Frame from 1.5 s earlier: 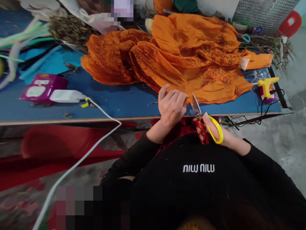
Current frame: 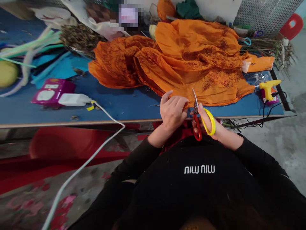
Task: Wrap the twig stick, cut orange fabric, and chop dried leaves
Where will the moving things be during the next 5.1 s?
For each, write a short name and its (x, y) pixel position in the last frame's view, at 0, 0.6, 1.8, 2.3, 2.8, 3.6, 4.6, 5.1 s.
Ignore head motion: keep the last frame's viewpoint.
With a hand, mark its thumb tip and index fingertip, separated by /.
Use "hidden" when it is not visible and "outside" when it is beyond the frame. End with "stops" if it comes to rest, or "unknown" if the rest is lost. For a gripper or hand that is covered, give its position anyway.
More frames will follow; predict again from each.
left hand: (183, 104)/(187, 105) (179, 102)/(183, 102) (177, 101)/(182, 102) (174, 102)/(179, 101) (176, 105)/(180, 107) (171, 109)/(175, 110) (186, 91)/(182, 87) (178, 84)/(179, 80)
right hand: (196, 99)/(189, 114) (201, 97)/(193, 113) (194, 93)/(192, 108) (195, 92)/(190, 108) (192, 85)/(192, 102) (191, 80)/(188, 96) (206, 98)/(199, 109) (202, 100)/(196, 109)

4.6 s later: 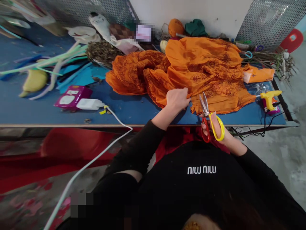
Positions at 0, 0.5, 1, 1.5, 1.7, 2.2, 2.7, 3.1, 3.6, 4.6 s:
left hand: (189, 99)/(186, 95) (182, 93)/(184, 89) (183, 100)/(187, 100) (184, 101)/(188, 101) (184, 101)/(188, 100) (180, 95)/(181, 97) (181, 98)/(184, 98) (180, 96)/(183, 97) (172, 90)/(174, 90) (173, 97)/(176, 97)
right hand: (208, 107)/(201, 117) (204, 109)/(198, 117) (202, 113)/(197, 122) (192, 101)/(193, 115) (193, 100)/(194, 113) (199, 102)/(192, 114) (192, 89)/(190, 104) (190, 91)/(193, 104) (196, 90)/(191, 104) (190, 81)/(186, 97)

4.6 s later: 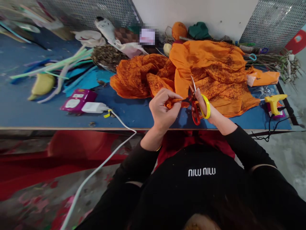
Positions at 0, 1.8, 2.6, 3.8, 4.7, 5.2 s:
left hand: (177, 102)/(180, 102) (161, 102)/(165, 101) (153, 85)/(148, 70) (172, 148)/(168, 152) (182, 137)/(177, 134) (182, 141)/(178, 141)
right hand: (193, 85)/(189, 101) (185, 86)/(187, 99) (239, 122)/(247, 113) unknown

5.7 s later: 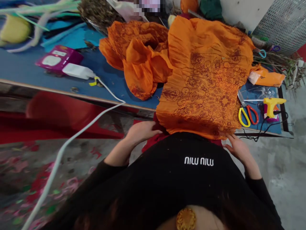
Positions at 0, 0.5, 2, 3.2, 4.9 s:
left hand: (163, 130)/(157, 130) (177, 52)/(167, 45) (171, 123)/(167, 120) (171, 106)/(162, 112) (184, 89)/(185, 92)
right hand: (226, 143)/(225, 137) (245, 108)/(248, 104) (224, 131)/(227, 128) (246, 116)/(249, 110) (209, 73)/(191, 91)

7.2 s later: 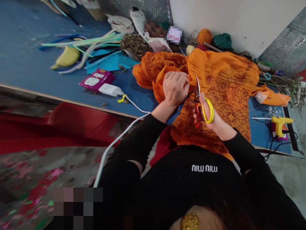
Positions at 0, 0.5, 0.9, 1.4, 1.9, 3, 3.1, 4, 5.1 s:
left hand: (187, 84)/(186, 85) (186, 84)/(184, 84) (184, 79)/(180, 78) (186, 78)/(181, 79) (191, 69)/(184, 65) (190, 76)/(187, 70) (190, 79)/(188, 73) unknown
right hand: (199, 88)/(196, 104) (200, 86)/(195, 98) (204, 83)/(195, 98) (204, 75)/(195, 89) (214, 81)/(198, 95) (210, 66)/(195, 81) (209, 64)/(196, 78) (216, 77)/(198, 90) (208, 68)/(199, 83)

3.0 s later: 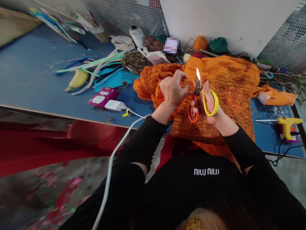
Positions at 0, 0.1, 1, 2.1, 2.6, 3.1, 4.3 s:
right hand: (204, 75)/(191, 90) (203, 73)/(192, 87) (211, 84)/(196, 98) (203, 76)/(196, 91) (231, 99)/(210, 107) (253, 118)/(254, 112) (261, 116)/(257, 112)

